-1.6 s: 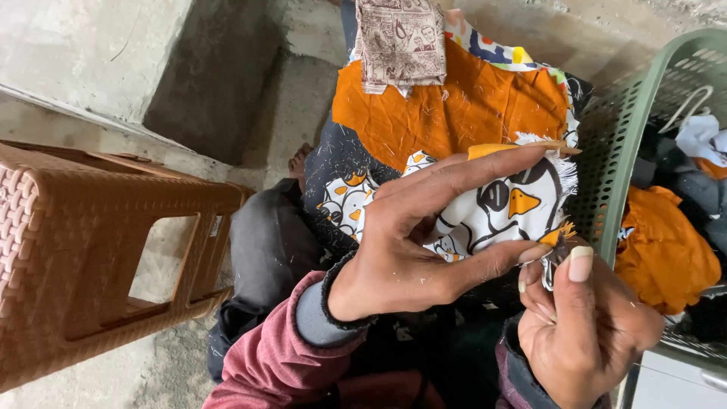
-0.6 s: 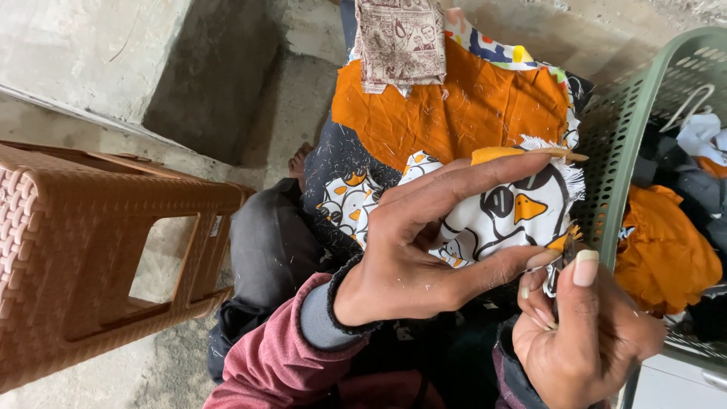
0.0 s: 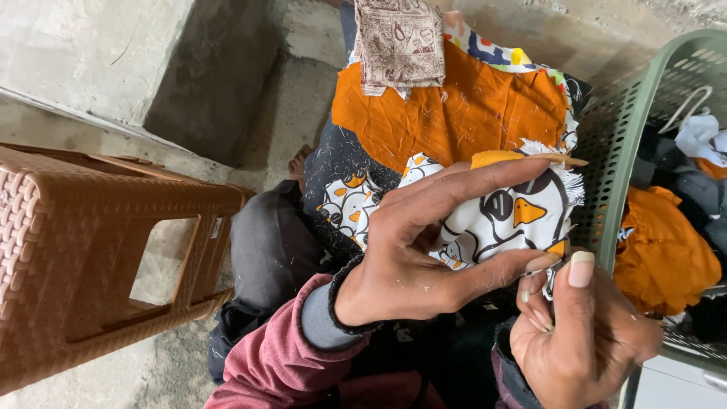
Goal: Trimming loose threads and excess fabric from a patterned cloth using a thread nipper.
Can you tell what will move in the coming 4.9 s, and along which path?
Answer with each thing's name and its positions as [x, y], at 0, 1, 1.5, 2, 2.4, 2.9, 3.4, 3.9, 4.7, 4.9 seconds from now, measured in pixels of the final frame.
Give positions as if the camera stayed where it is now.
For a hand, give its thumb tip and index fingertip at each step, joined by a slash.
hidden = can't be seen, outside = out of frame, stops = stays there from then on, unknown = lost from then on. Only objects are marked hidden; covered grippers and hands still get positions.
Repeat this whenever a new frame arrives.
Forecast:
white duck-print cloth: [486, 220] [478, 225] [476, 227] [473, 231] [481, 231] stops
metal thread nipper: [558, 270] [590, 258] [586, 267] [552, 272] [560, 268] [563, 266] [564, 268] [563, 268] [566, 262] [566, 262]
left hand: [543, 263]/[529, 166] [531, 257]/[541, 189] [533, 260]/[526, 178] [526, 260]/[516, 188] [540, 259]/[536, 192] [550, 258]/[539, 191] stops
right hand: [568, 256]/[550, 321] [550, 235]/[554, 253] [579, 283]/[573, 243] [567, 267]/[544, 256] [572, 268]/[604, 292] [577, 262]/[602, 294] [586, 253]/[552, 318] [586, 250]/[548, 312] [581, 251]/[557, 309] [584, 248]/[545, 271]

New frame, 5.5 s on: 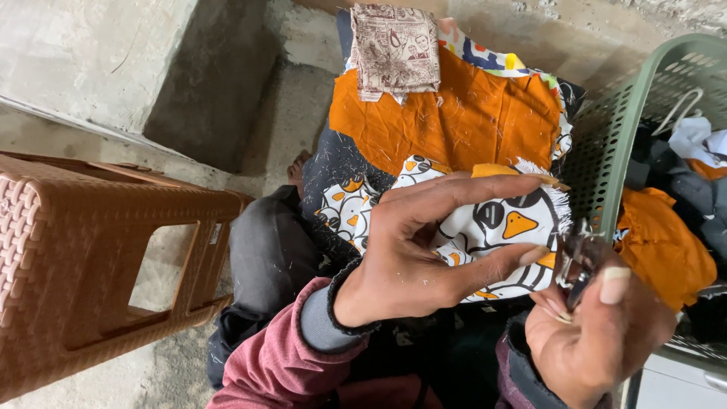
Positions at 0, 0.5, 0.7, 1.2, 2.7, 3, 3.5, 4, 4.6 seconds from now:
metal thread nipper: [577, 264] [644, 254] [590, 263] [561, 266] [561, 259] [560, 259] [566, 255] [582, 249] [587, 250]
left hand: [537, 257]/[531, 187] [541, 271]/[548, 202] [536, 273]/[535, 193] [537, 264]/[535, 193] [543, 258]/[539, 187] [544, 259]/[541, 189] [529, 235]/[535, 186] [522, 230]/[538, 194] [523, 221]/[512, 193]
right hand: [606, 270]/[573, 307] [599, 233]/[581, 234] [664, 267]/[556, 252] [581, 252]/[547, 300] [580, 243]/[550, 311] [580, 244]/[549, 311] [589, 244]/[562, 309] [536, 227]/[547, 208] [541, 228]/[547, 243]

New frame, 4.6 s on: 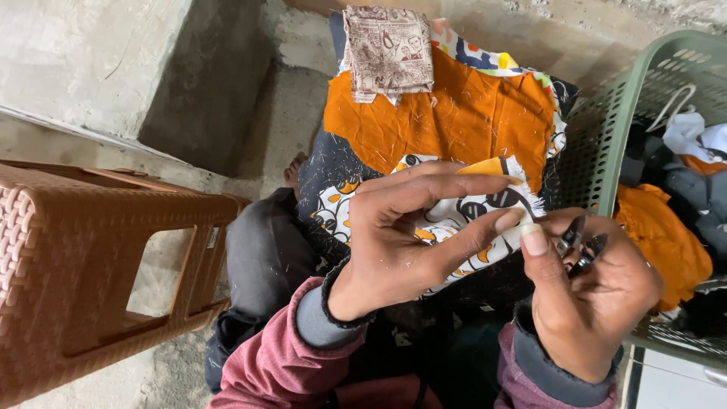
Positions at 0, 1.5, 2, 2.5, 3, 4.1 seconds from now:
metal thread nipper: [578, 247] [544, 246] stops
left hand: [513, 218]/[501, 191] [518, 230]/[514, 185] stops
right hand: [533, 225]/[540, 240] [565, 227]/[539, 286] [567, 228]/[541, 287] [558, 228]/[537, 286] [562, 229]/[535, 290] [563, 226]/[532, 289]

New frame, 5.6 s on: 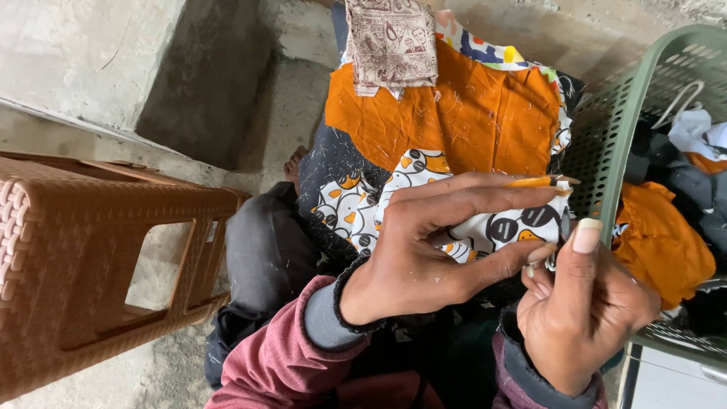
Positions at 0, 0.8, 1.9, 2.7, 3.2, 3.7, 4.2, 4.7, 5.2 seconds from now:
metal thread nipper: [558, 251] [559, 253] [558, 255] [588, 240] [647, 245] [638, 263] [632, 265] [611, 250] [590, 243]
left hand: [541, 249]/[549, 195] [543, 252]/[551, 198] [547, 249]/[555, 199] [537, 254]/[540, 189] [543, 274]/[557, 203] [534, 281]/[543, 198] [537, 268]/[551, 195] [530, 239]/[546, 194] [518, 236]/[517, 172]
right hand: [582, 225]/[546, 296] [584, 226]/[544, 289] [585, 227]/[542, 288] [596, 248]/[563, 219] [589, 232]/[584, 285] [597, 262]/[610, 292] [576, 243]/[567, 262] [558, 233]/[579, 288] [531, 231]/[560, 199]

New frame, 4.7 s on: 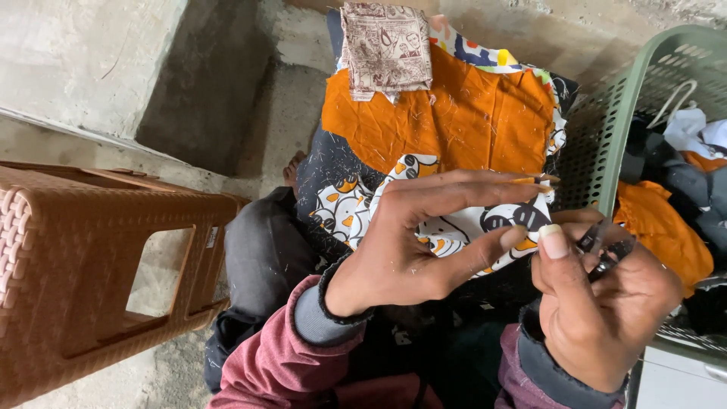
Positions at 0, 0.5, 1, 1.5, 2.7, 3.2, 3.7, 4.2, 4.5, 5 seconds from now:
metal thread nipper: [601, 248] [582, 242] [638, 224] [550, 238] [542, 235] [538, 232] stops
left hand: [520, 238]/[534, 193] [508, 235]/[506, 172] [506, 232]/[515, 229] [512, 230]/[502, 187] [510, 224]/[483, 169] [516, 225]/[490, 170] [517, 226]/[493, 171] [517, 226]/[491, 177] stops
right hand: [550, 232]/[571, 286] [523, 230]/[551, 198] [587, 203]/[568, 215] [569, 235]/[537, 265] [559, 229]/[532, 273] [559, 222]/[543, 282] [560, 218]/[550, 287] [558, 214]/[534, 278] stops

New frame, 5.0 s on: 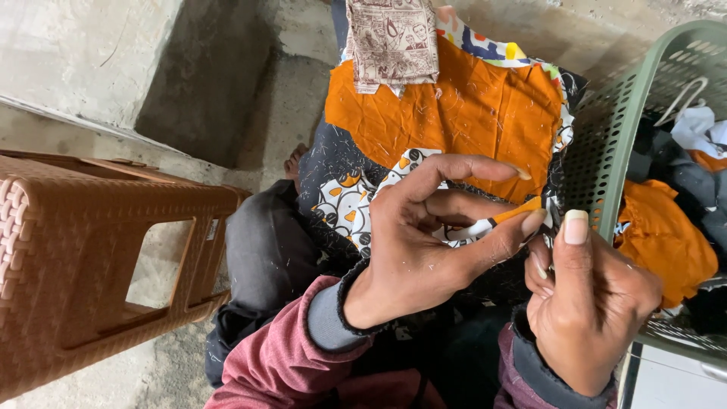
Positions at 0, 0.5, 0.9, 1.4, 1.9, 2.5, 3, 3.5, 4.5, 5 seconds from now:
metal thread nipper: [551, 231] [551, 231] [551, 231] [599, 229] [553, 240] [550, 236] [547, 233] [547, 232] [564, 241] [565, 240]
left hand: [531, 229]/[507, 178] [532, 228]/[508, 177] [533, 229]/[509, 178] [529, 228]/[507, 171] [527, 223]/[498, 168] [528, 216]/[497, 174] [528, 213]/[494, 174] [527, 215]/[496, 172] [521, 239]/[519, 186] [519, 262]/[527, 186]
right hand: [573, 218]/[542, 283] [571, 219]/[545, 287] [570, 218]/[548, 287] [624, 232]/[570, 197] [574, 234]/[553, 276] [572, 224]/[550, 270] [568, 220]/[550, 280] [567, 218]/[546, 279] [525, 225]/[528, 233] [527, 226]/[521, 238]

